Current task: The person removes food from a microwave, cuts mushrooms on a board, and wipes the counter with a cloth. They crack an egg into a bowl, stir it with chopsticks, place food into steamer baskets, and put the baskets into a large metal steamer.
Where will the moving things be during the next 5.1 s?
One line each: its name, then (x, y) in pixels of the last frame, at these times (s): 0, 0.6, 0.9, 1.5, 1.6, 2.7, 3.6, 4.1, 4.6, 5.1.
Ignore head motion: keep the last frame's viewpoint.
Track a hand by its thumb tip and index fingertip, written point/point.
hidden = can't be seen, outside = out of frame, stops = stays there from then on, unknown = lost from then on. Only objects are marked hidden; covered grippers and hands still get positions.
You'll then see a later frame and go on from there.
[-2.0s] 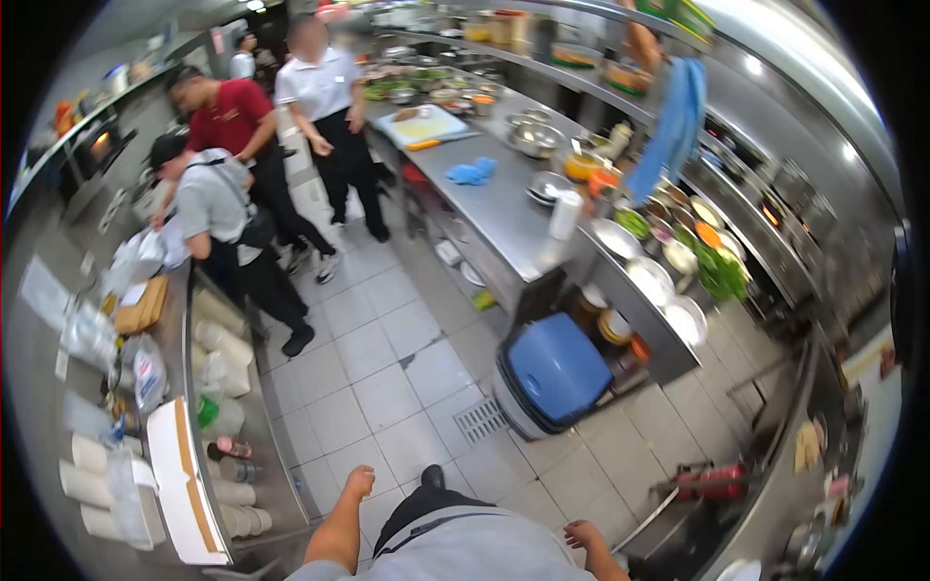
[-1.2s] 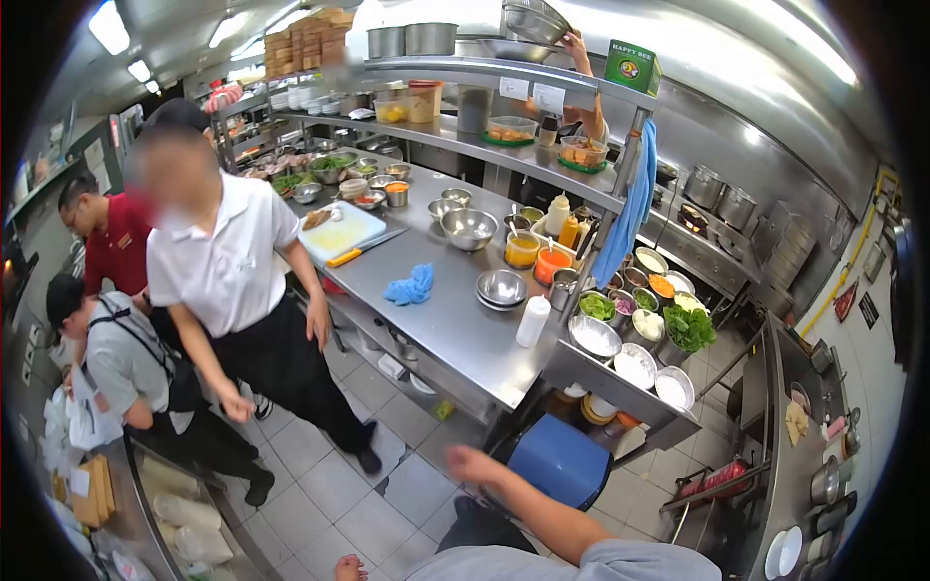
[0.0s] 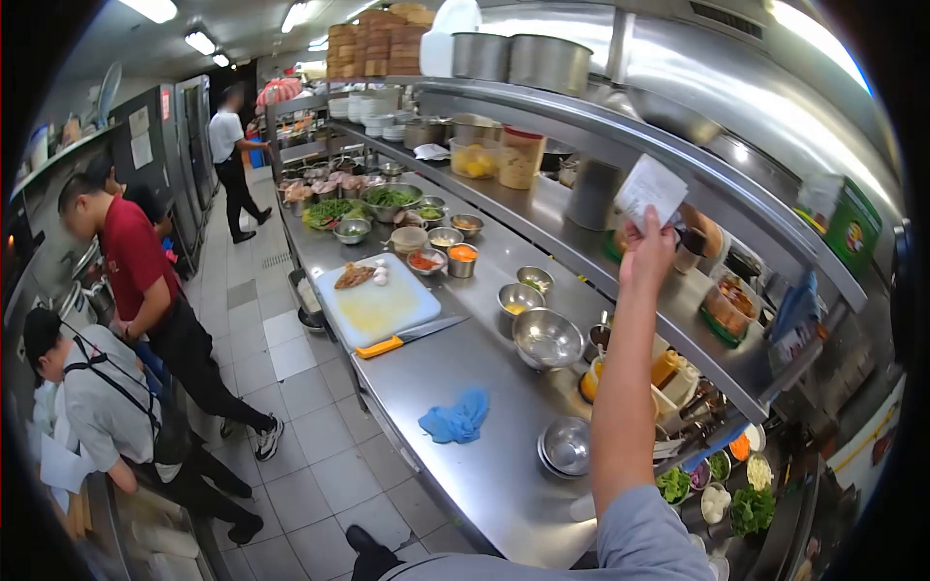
white paper order ticket: (651, 192) (541, 135) (498, 119) (508, 123) stops
light bamboo steamer basket: hidden hidden hidden hidden hidden (337, 70) (334, 74) (303, 141) (340, 235) (441, 347)
dark bamboo steamer basket: hidden hidden hidden hidden hidden hidden hidden hidden (395, 331) (417, 391)

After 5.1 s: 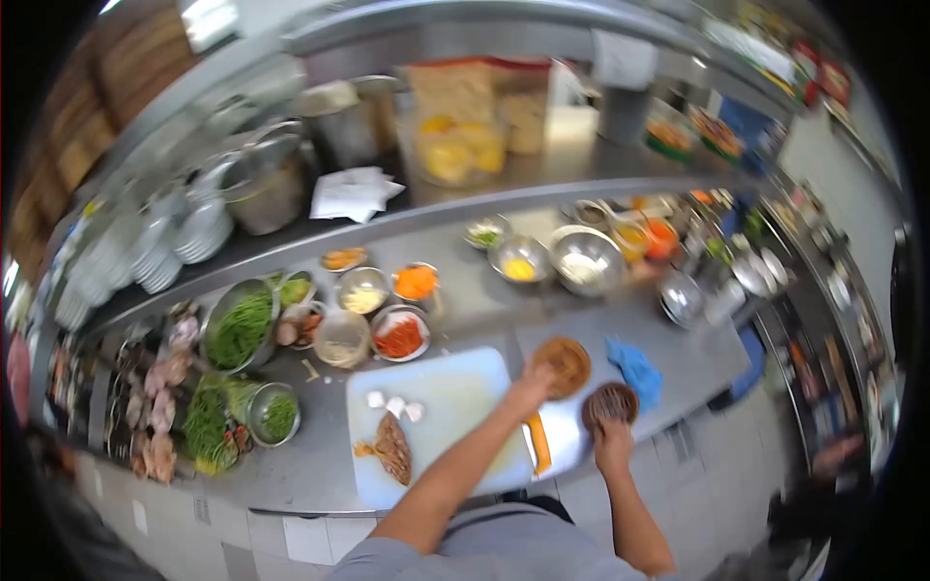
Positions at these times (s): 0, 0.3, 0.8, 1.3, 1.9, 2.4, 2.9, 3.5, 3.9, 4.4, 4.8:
perforated metal steamer liner: hidden hidden hidden hidden (571, 394) (594, 409) stops
bunch of carrot slices: hidden hidden hidden hidden hidden (429, 273) (430, 272) (423, 274) (424, 273) (398, 271) (516, 343)
left hand: (548, 387)/(549, 376) (495, 349)/(494, 330) (263, 184)/(271, 178) (250, 156)/(234, 149) (442, 359)/(438, 351) (429, 280)/(421, 267) (427, 280)/(423, 269) (412, 271)/(413, 267) (419, 276)/(418, 269) (401, 277)/(402, 267) (511, 345)/(513, 333)
right hand: (598, 431)/(600, 419) (604, 421)/(606, 403) (624, 387)/(642, 361) (633, 402)/(648, 380) (573, 404)/(574, 391) (601, 419)/(610, 402) (629, 385)/(637, 365) (611, 383)/(620, 362) (599, 383)/(606, 359) (591, 370)/(597, 347) (529, 351)/(524, 342)

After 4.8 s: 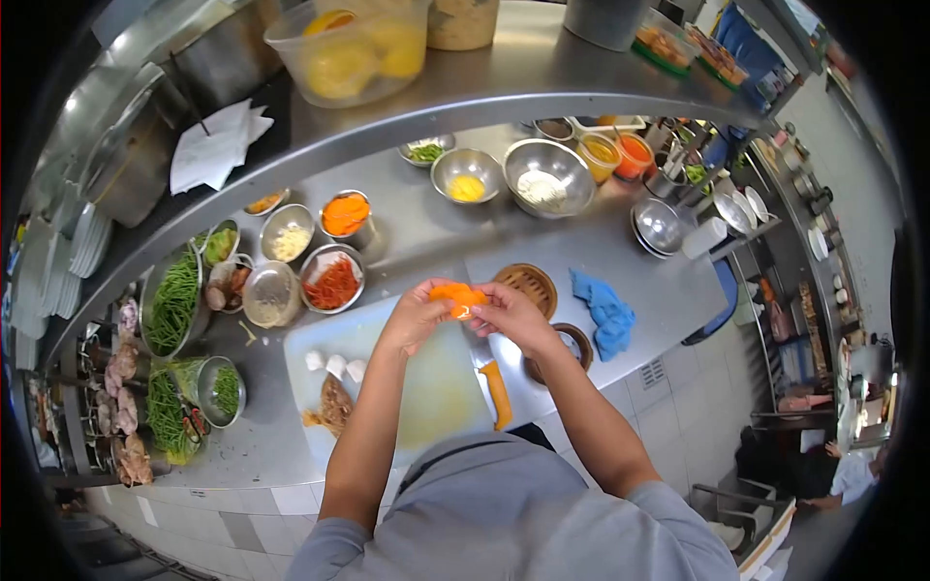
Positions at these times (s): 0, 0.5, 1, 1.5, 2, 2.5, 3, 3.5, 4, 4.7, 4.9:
bunch of carrot slices: (458, 298) (550, 348) (563, 362) (572, 355) (565, 354) (563, 356) stops
small white dish: hidden hidden hidden hidden hidden hidden hidden hidden (48, 220) (39, 251) hidden
left hand: (452, 298)/(455, 282) (551, 338)/(551, 332) (561, 342)/(567, 335) (552, 350)/(560, 341) (559, 364)/(565, 348) (521, 376)/(527, 359) (328, 423)/(326, 415) (232, 329)/(227, 321) (45, 220)/(34, 212) (53, 263)/(47, 247) (38, 363)/(31, 358)
right hand: (475, 305)/(469, 290) (560, 346)/(560, 341) (572, 365)/(572, 360) (583, 353)/(583, 350) (582, 345)/(593, 339) (407, 289)/(401, 274) (358, 211)/(361, 195) (455, 407)/(448, 394) (464, 414)/(463, 400) (483, 424)/(487, 406) (494, 402)/(504, 370)

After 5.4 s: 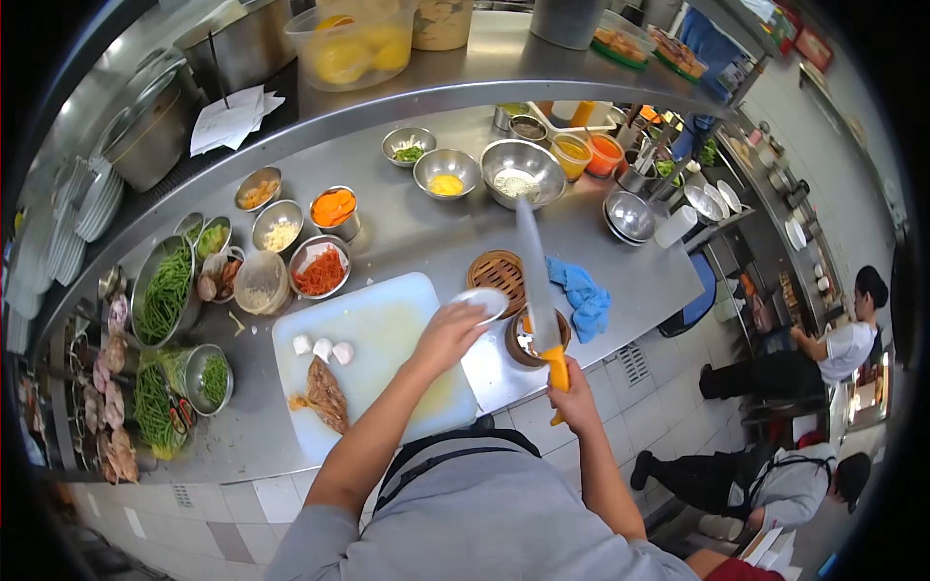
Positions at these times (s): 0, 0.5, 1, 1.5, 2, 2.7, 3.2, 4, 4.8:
small white dish: (480, 305) (501, 279) stops
orange-handled knife: (545, 322) (506, 363) (471, 333) (471, 333) (471, 333) (471, 333) (471, 333) (467, 328) (491, 352)
white dumpling: (343, 352) (343, 352) (343, 352) (376, 360) (563, 335) (551, 322) stops
white dumpling: (323, 349) (324, 348) (326, 348) (331, 332) (545, 327) (536, 320) stops
white dumpling: (302, 344) (302, 344) (302, 344) (302, 344) (302, 344) (312, 341) (390, 340) (539, 342) (539, 342)
bagged portion of marinated meat: (325, 395) (325, 395) (325, 395) (325, 395) (325, 395) (325, 395) (325, 395) (326, 395) (469, 337)
left hand: (484, 327)/(486, 311) (350, 325)/(350, 307) (325, 360)/(322, 340) (337, 338)/(334, 322) (547, 330)/(548, 316) (321, 335)/(311, 319) (406, 346)/(396, 325) (315, 384)/(310, 370) (459, 341)/(451, 338)
right hand: (545, 389)/(548, 361) (525, 397)/(527, 372) (391, 378)/(373, 349) (373, 347)/(371, 345) (564, 335)/(572, 315) (557, 321)/(553, 303) (574, 324)/(573, 312) (481, 370)/(476, 345) (496, 388)/(504, 360)

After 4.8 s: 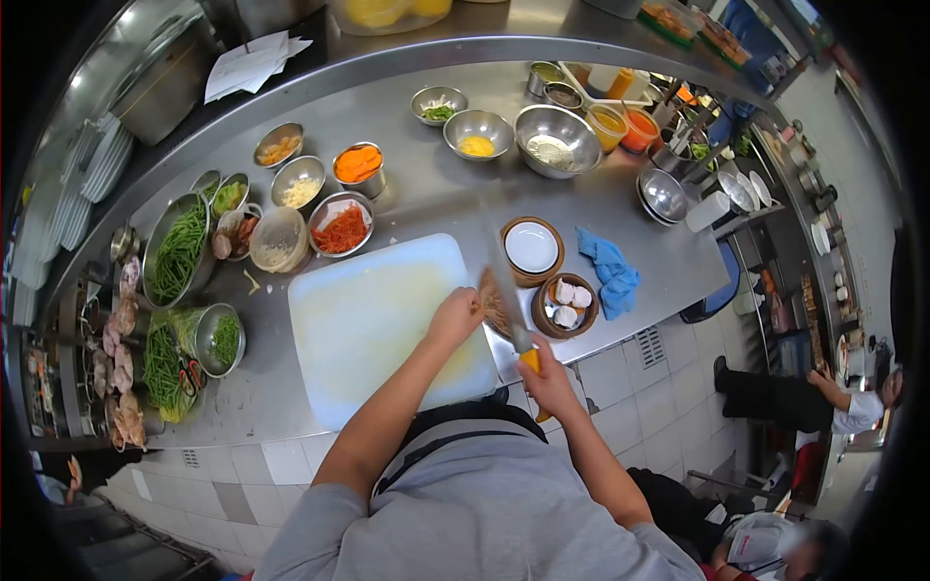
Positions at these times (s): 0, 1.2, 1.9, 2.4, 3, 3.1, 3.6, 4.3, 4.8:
orange-handled knife: (516, 322) (489, 329) (385, 334) stops
bagged portion of marinated meat: (494, 305) (488, 310) (488, 310) (494, 311) (494, 310) (493, 309) (499, 308) (523, 308) (570, 257)
plastic bag knot: hidden (439, 322) (403, 381) (578, 423) (733, 300) (721, 312) (723, 306) hidden hidden
left hand: (484, 308)/(476, 305) (447, 328)/(441, 323) (391, 375)/(381, 369) (484, 328)/(484, 301) (492, 311)/(490, 308) (491, 307)/(490, 305) (505, 297)/(499, 300) (536, 304)/(528, 305) (590, 247)/(592, 237)
right hand: (520, 361)/(531, 333) (473, 351)/(488, 327) (395, 394)/(388, 369) (586, 413)/(583, 417) (736, 303)/(735, 299) (724, 314)/(724, 316) (724, 303)/(722, 309) (724, 288)/(721, 292) (673, 239)/(639, 244)

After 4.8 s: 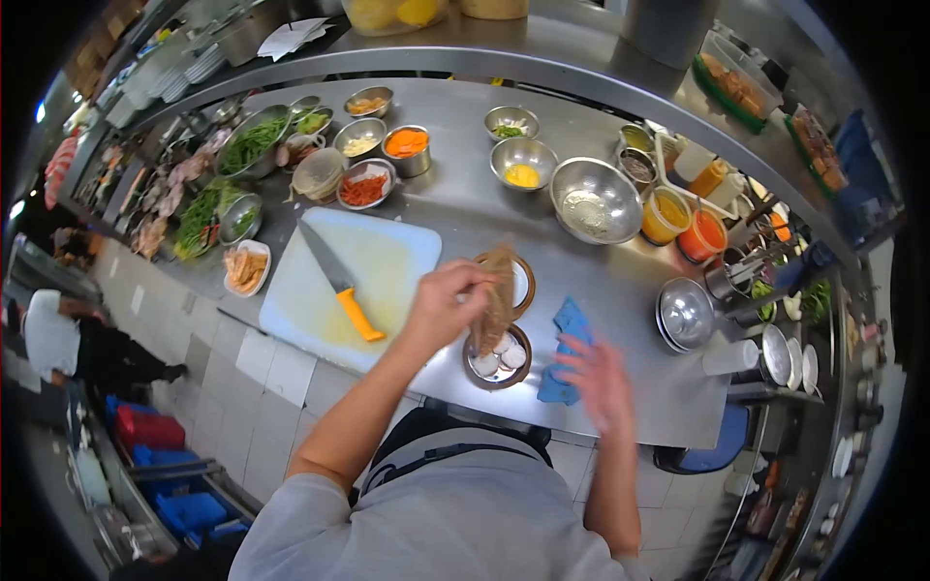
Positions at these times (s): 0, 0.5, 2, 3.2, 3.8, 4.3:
bagged portion of marinated meat: (493, 298) (499, 269) (504, 278) stops
empty clear plastic bag: hidden hidden (477, 252) (711, 485) hidden hidden
blue trash bin swing lid: (715, 440) (715, 440) (715, 440) (715, 440) (731, 430) (733, 423)
left hand: (479, 285)/(490, 277) (457, 280)/(463, 262) (473, 253)/(471, 237) (587, 372)/(589, 367) (578, 409)/(571, 402) (561, 411)/(555, 401)
right hand: (616, 342)/(583, 329) (497, 286)/(500, 248) (493, 229)/(498, 229) (715, 488)/(715, 488) (693, 442)/(691, 438) (652, 487)/(648, 488)

